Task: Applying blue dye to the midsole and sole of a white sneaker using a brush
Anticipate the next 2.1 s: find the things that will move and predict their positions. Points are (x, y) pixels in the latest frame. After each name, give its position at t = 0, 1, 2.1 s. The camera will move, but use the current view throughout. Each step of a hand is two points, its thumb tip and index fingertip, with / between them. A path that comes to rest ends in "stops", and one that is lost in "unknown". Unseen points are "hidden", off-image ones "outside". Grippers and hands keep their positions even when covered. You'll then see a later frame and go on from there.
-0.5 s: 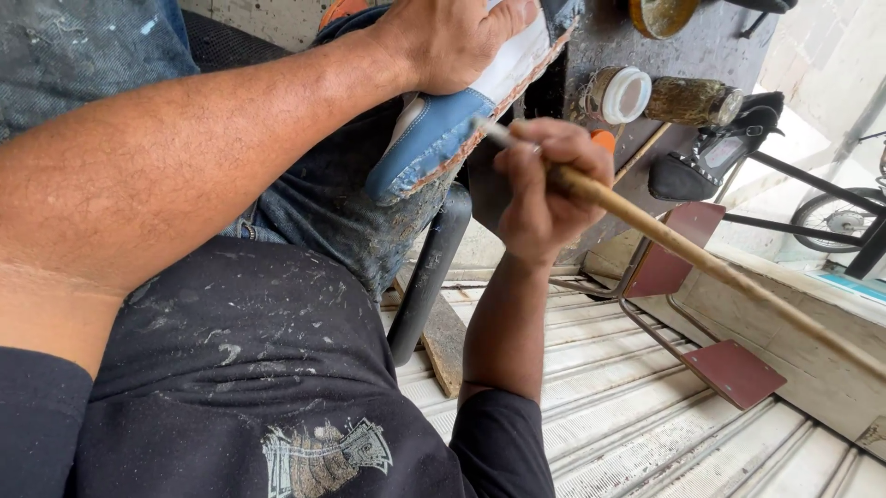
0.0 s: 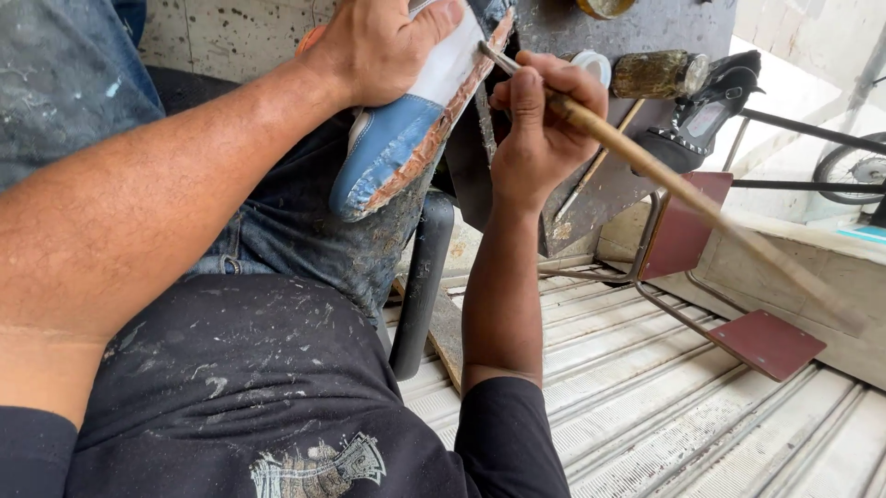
blue and white sneaker: (422, 100) (424, 98) (408, 85)
long wooden-handled brush: (664, 177) (705, 108) (690, 63)
left hand: (457, 0)/(432, 12) outside/(418, 21) outside
right hand: (525, 81)/(540, 85) (497, 110)/(518, 115) (550, 24)/(570, 29)

